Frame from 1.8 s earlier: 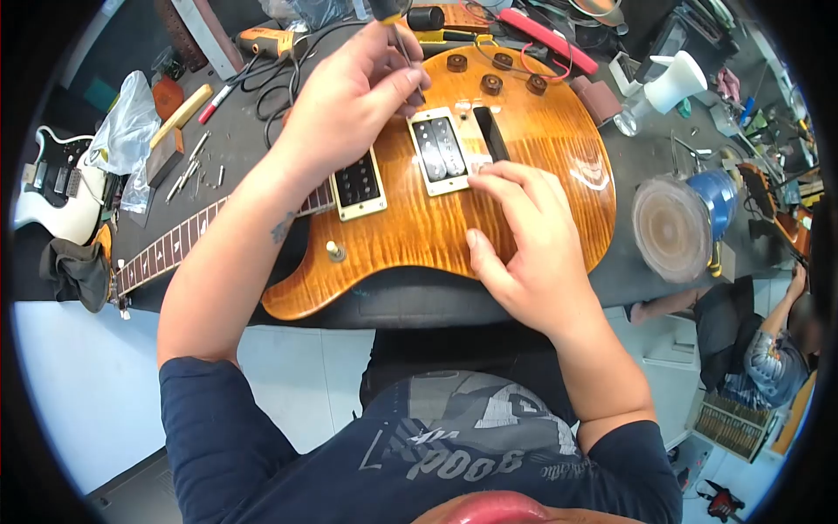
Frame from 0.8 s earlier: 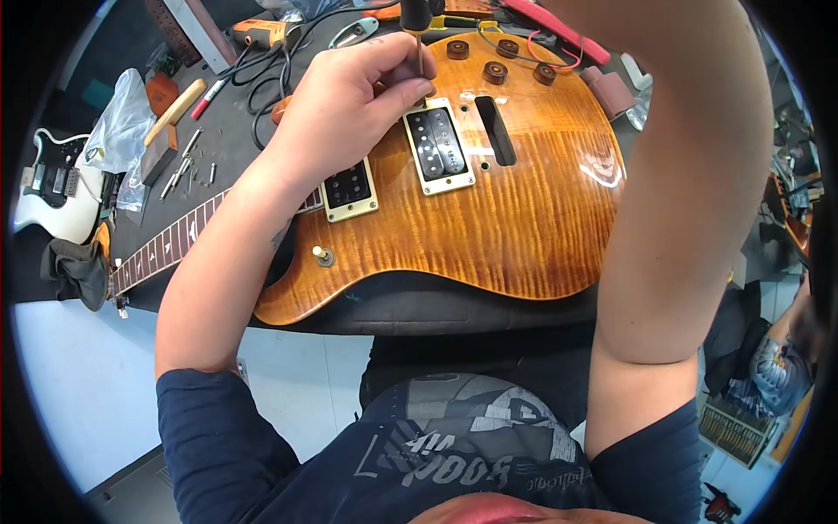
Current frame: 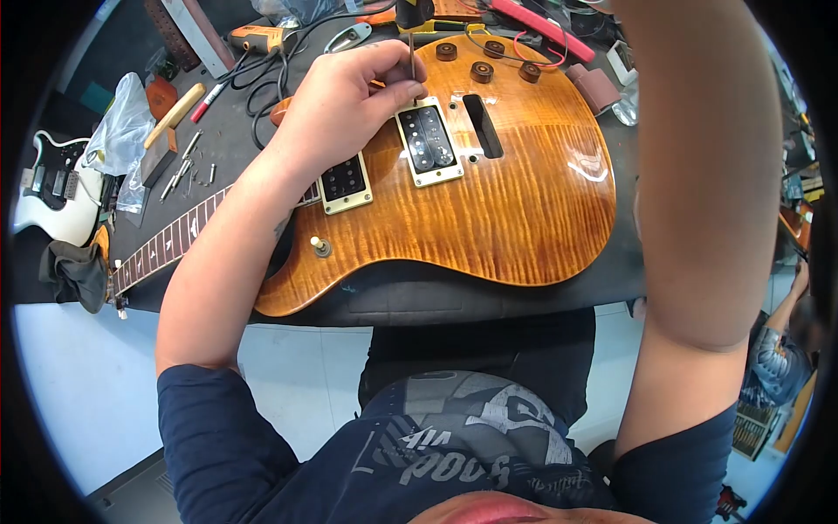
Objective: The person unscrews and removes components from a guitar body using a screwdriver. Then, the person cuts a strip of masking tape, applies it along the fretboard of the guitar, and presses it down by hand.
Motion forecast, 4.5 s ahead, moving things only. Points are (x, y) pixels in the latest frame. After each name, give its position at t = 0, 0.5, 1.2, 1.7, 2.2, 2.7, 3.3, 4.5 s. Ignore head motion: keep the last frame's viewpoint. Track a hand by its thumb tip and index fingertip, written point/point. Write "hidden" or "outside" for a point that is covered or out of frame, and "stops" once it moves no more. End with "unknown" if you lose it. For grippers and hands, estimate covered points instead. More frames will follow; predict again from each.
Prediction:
small black and yellow screwdriver: (410, 29) (415, 32) (411, 30) (407, 35) (407, 32) (395, 21) (305, 40) (246, 25)
right hand: outside outside outside outside outside outside (469, 135)/(460, 104) (370, 264)/(336, 178)

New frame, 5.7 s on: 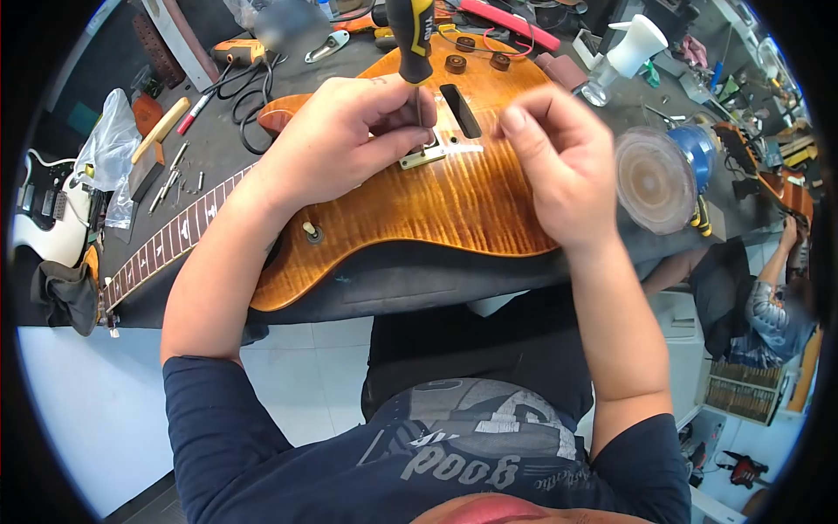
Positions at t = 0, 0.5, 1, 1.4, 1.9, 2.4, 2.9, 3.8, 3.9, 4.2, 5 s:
small black and yellow screwdriver: (415, 68) (431, 93) (423, 96) (646, 162) (723, 211) (719, 216) hidden hidden hidden hidden (731, 250)
long black and yellow screwdriver: (703, 210) (703, 210) (703, 210) (703, 210) (703, 210) (703, 210) (710, 200) (486, 28) (410, 6) (410, 49) (424, 70)
left hand: (413, 134)/(420, 125) (417, 146)/(424, 132) (417, 146)/(423, 132) (400, 165)/(415, 148) (369, 103)/(376, 99) (327, 236)/(327, 215) (498, 293)/(496, 286) unknown
right hand: (505, 114)/(502, 126) (490, 107)/(451, 49) (484, 142)/(452, 72) (557, 186)/(591, 129) (740, 235)/(743, 241) (693, 222)/(708, 215) (709, 225)/(718, 213) unknown

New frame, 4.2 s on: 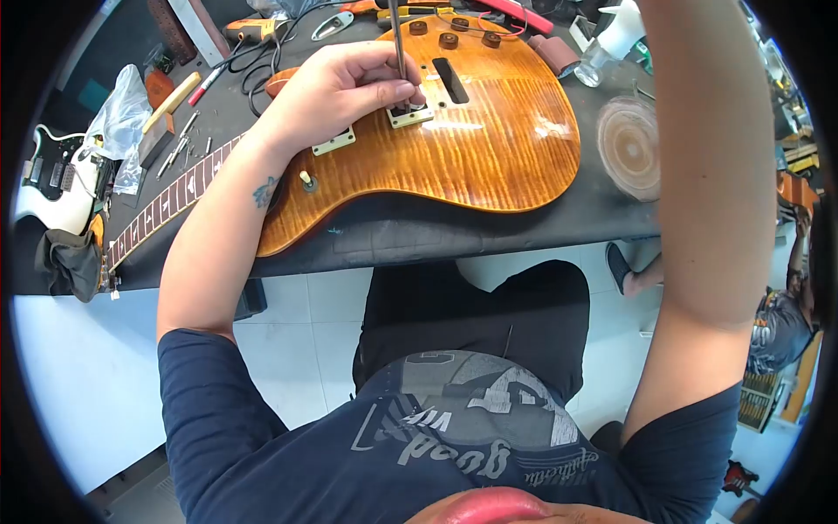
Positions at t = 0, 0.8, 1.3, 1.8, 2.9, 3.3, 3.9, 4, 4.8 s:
long black and yellow screwdriver: (395, 18) (410, 37) (411, 41) (416, 38) (409, 25) (412, 27) (418, 20) (417, 16) (180, 18)
left hand: (407, 91)/(420, 84) (412, 98)/(423, 88) (414, 101)/(425, 92) (411, 83)/(422, 70) (411, 96)/(426, 89) (411, 99)/(426, 94) (416, 103)/(425, 99) (415, 105)/(426, 101) (261, 34)/(275, 19)
right hand: (433, 47)/outside (459, 149)/(443, 81) (461, 152)/(450, 87) (467, 156)/(456, 95) (453, 151)/(444, 93) (448, 147)/(439, 88) (405, 58)/(394, 6) (393, 31)/outside (426, 155)/(432, 109)

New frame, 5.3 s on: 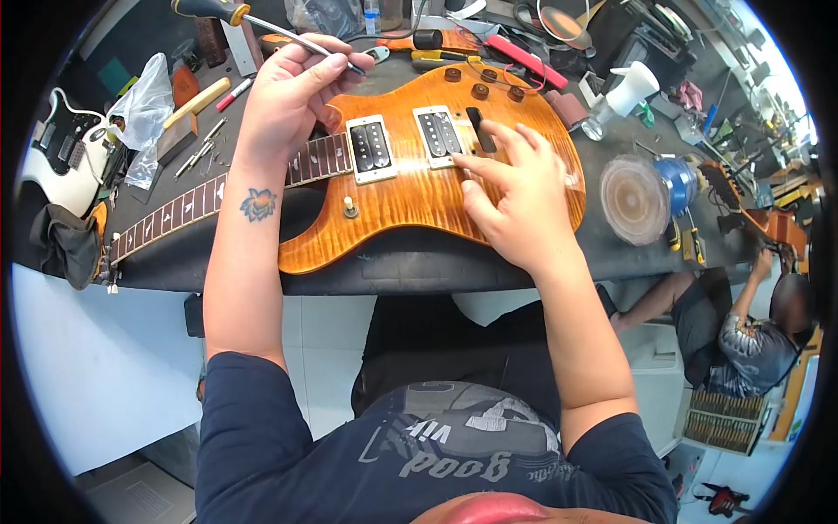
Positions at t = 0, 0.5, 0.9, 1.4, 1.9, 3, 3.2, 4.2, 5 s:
long black and yellow screwdriver: (255, 21) (252, 24) (259, 24) (315, 30) (331, 37) (358, 28) (468, 77) (700, 322) (681, 246)
left hand: (333, 58)/(345, 47) (331, 53)/(340, 45) (337, 56)/(346, 48) (355, 95)/(349, 72) (358, 100)/(353, 73) (355, 92)/(354, 76) (318, 61)/(324, 48) (522, 394)/(542, 375) (466, 329)/(474, 315)
right hand: (471, 189)/(467, 160) (449, 133)/(444, 105) (453, 136)/(439, 109) (446, 136)/(437, 111) (444, 134)/(438, 109) (443, 130)/(437, 108) (473, 116)/(470, 92) (696, 349)/(699, 341) (620, 306)/(630, 293)

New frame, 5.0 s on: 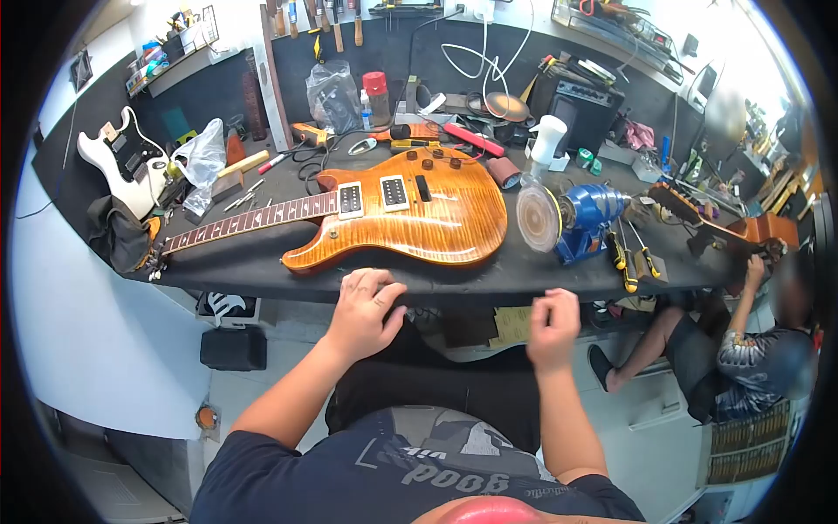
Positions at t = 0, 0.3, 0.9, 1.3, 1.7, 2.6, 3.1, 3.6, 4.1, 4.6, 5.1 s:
roll of white masking tape: (432, 102) (432, 102) (432, 102) (432, 102) (432, 102) (431, 109) (420, 74) (350, 119) (249, 235) (245, 255) (241, 253)
left hand: (401, 314)/(402, 298) (409, 314)/(412, 288) (398, 378)/(402, 366) (394, 391)/(398, 386) (361, 343)/(365, 336) (242, 261)/(239, 258) (242, 263)/(239, 259) (240, 262)/(236, 261) (226, 242)/(242, 230) (226, 268)/(244, 262) (221, 266)/(235, 263)
right hand: (541, 304)/(547, 292) (497, 318)/(510, 286) (439, 322)/(434, 310) (345, 314)/(335, 307) (333, 295)/(334, 289) (425, 110)/(433, 102) (429, 79)/(426, 73) (356, 136)/(375, 117) (279, 234)/(279, 212) (269, 247)/(269, 233) (263, 243)/(272, 233)

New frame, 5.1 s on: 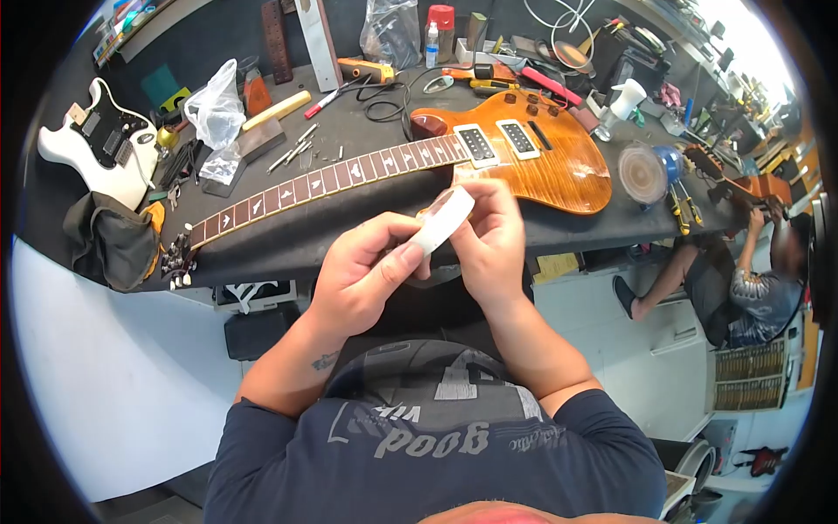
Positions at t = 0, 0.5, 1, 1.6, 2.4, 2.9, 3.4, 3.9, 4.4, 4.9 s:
roll of white masking tape: (440, 225) (435, 226) (414, 233) (400, 243) (381, 239) (379, 243) (377, 239) (377, 246) (385, 278) (383, 295)
left hand: (415, 250)/(433, 241) (406, 254)/(428, 243) (376, 252)/(397, 251) (351, 240)/(373, 256) (393, 288)/(398, 268) (391, 293)/(395, 274) (392, 291)/(393, 273) (391, 295)/(394, 275) (339, 262)/(370, 272) (362, 253)/(384, 277)
right hand: (451, 206)/(461, 190) (446, 200)/(447, 197) (432, 218)/(449, 202) (416, 240)/(432, 223) (422, 252)/(424, 238) (420, 257)/(428, 244) (416, 258)/(419, 242) (410, 261)/(422, 245) (419, 291)/(424, 272) (419, 321)/(421, 294)

